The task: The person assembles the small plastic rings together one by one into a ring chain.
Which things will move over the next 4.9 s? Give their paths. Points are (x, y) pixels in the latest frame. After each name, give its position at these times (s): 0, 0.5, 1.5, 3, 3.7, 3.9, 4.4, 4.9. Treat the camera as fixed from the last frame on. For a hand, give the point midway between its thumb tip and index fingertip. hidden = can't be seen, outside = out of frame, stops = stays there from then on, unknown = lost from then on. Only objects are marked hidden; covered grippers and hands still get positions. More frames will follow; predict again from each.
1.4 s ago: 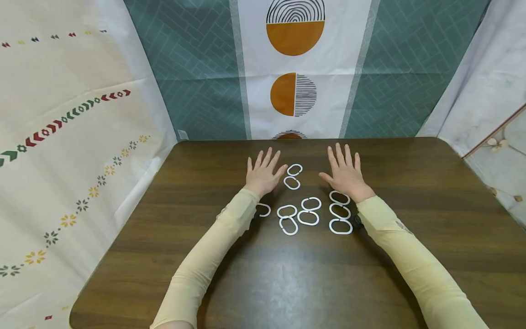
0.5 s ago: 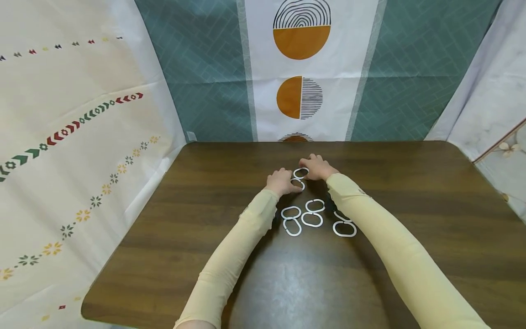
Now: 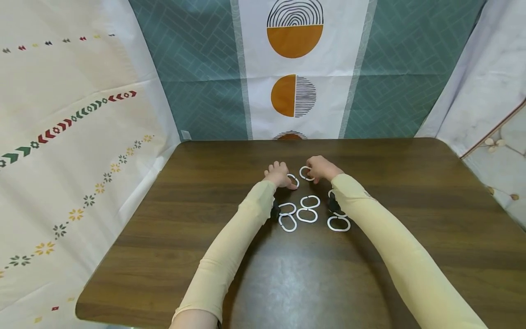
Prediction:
white plastic ring: (292, 182) (288, 179) (295, 165) (307, 176) (299, 169) (297, 169) (294, 170) (295, 173)
white plastic ring: (307, 173) (314, 170) (306, 158) (310, 163) (300, 155) (299, 154) (297, 157) (298, 162)
white plastic ring: (310, 202) (310, 202) (310, 202) (310, 202) (311, 202) (315, 203) (314, 185) (313, 175)
left hand: (289, 181) (285, 176) (291, 165) (303, 166) (294, 160) (294, 159) (292, 161) (292, 163)
right hand: (307, 174) (313, 164) (309, 155) (307, 152) (314, 197) (315, 197) (313, 179) (312, 166)

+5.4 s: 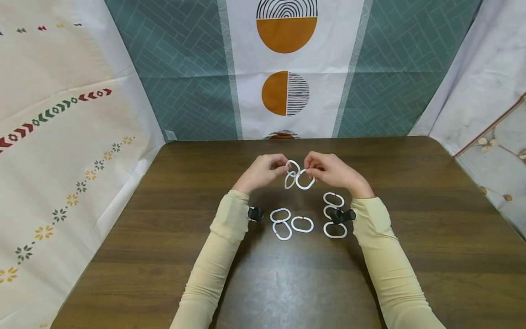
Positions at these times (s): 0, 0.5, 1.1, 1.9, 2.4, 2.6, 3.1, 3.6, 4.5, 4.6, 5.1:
white plastic ring: (290, 180) (289, 178) (304, 199) (289, 185) (290, 187) (285, 182) (284, 183) (284, 183) (288, 188) (289, 186) (286, 184)
white plastic ring: (293, 168) (293, 168) (305, 188) (289, 174) (288, 174) (287, 173) (286, 174) (285, 174) (287, 176) stops
white plastic ring: (305, 179) (305, 177) (306, 173) (294, 162) (293, 163) stops
white plastic ring: (334, 199) (334, 199) (334, 199) (334, 199) (334, 199) (333, 198) (334, 197) (329, 169) (301, 157) (301, 157) (297, 159)
right hand: (304, 171) (305, 169) (307, 164) (307, 166) (330, 202) (328, 202) (334, 203) (321, 168) (302, 153) (301, 153) (298, 156)

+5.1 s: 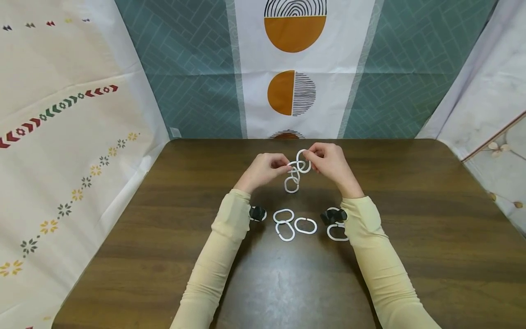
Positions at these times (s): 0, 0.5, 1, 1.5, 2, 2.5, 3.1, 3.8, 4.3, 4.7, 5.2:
white plastic ring: (291, 185) (296, 193) (296, 187) (283, 180) (294, 191) (291, 191) (295, 195) (295, 198) (299, 198) (300, 198) (301, 207)
white plastic ring: (294, 175) (296, 182) (294, 178) (286, 173) (294, 179) (292, 179) (296, 187) (297, 187) (301, 189) (304, 190) (301, 194)
white plastic ring: (295, 167) (294, 171) (291, 168) (287, 163) (294, 165) (294, 168) (299, 174) (298, 176) (301, 178) (302, 180) (299, 183)
white plastic ring: (303, 161) (299, 155) (295, 153) (291, 153) (292, 153) (292, 157) (297, 161) (298, 163) (302, 167) stops
white plastic ring: (306, 226) (306, 226) (306, 226) (306, 226) (306, 224) (307, 220) (311, 177) (313, 172) (312, 172) (311, 173) (309, 156)
left hand: (288, 169) (288, 162) (284, 157) (280, 153) (282, 153) (282, 154) (287, 157) (289, 158) (292, 161) (294, 163) (294, 158)
right hand: (304, 157) (302, 153) (298, 156) (307, 180) (307, 227) (309, 217) (312, 168) (315, 159) (315, 160) (313, 161) (313, 149)

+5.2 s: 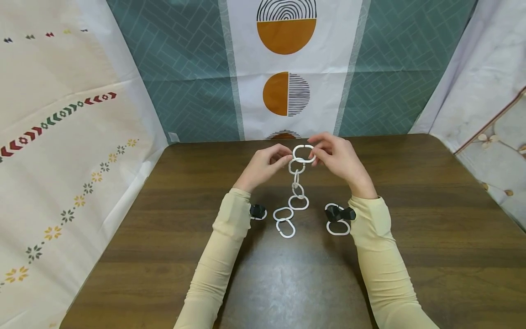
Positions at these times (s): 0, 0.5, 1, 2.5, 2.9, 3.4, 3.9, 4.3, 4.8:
white plastic ring: (298, 203) (296, 195) (295, 193) (295, 193) (295, 193) (295, 193) hidden hidden hidden
white plastic ring: (296, 166) (293, 169) (299, 170) (296, 172) (296, 172) (297, 171) (300, 180) (294, 174) (287, 179)
white plastic ring: (304, 154) (297, 157) (296, 159) (293, 162) (292, 162) (294, 162) (300, 167) (291, 166) (283, 169)
white plastic ring: (335, 211) (335, 211) (335, 211) (316, 163) (305, 155) (306, 157) (305, 149) (296, 152) (285, 159)
left hand: (290, 156) (287, 158) (286, 159) (284, 161) (284, 162) (286, 162) (287, 153) (286, 157) (276, 159)
right hand: (308, 147) (302, 155) (313, 170) (316, 162) (307, 154) (306, 156) (305, 150) (296, 154) (291, 163)

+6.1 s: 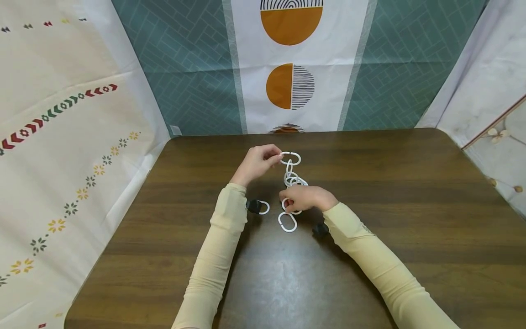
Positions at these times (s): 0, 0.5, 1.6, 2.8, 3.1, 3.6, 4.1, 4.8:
white plastic ring: (290, 158) (288, 158) (292, 164) (292, 169) (295, 167) (288, 171) (285, 168) (288, 173)
white plastic ring: (292, 207) (296, 171) (300, 161) (300, 158) (300, 152) (293, 160) (290, 156) (294, 162)
left hand: (280, 157) (279, 157) (283, 163) (289, 158) (290, 161) (284, 158) (280, 155) (286, 161)
right hand: (284, 209) (292, 168) (297, 153) (296, 151) (299, 146) (298, 165) (295, 178) (287, 223)

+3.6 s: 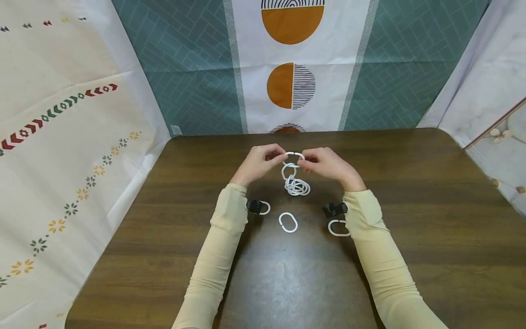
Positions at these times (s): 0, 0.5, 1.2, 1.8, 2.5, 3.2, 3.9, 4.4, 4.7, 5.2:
white plastic ring: (293, 160) (291, 156) (295, 162) (293, 161) (290, 164) (290, 166) (295, 167) (287, 167) (282, 167) (278, 169)
white plastic ring: (288, 222) (288, 222) (288, 222) (301, 196) (300, 159) (301, 161) (300, 151) (291, 155) (276, 156) (273, 157)
left hand: (285, 158) (281, 155) (286, 162) (285, 161) (283, 163) (285, 165) (286, 159) (280, 157) (268, 155) (264, 157)
right hand: (299, 165) (296, 178) (288, 224) (291, 193) (296, 152) (296, 154) (299, 147) (289, 153) (289, 154) (268, 208)

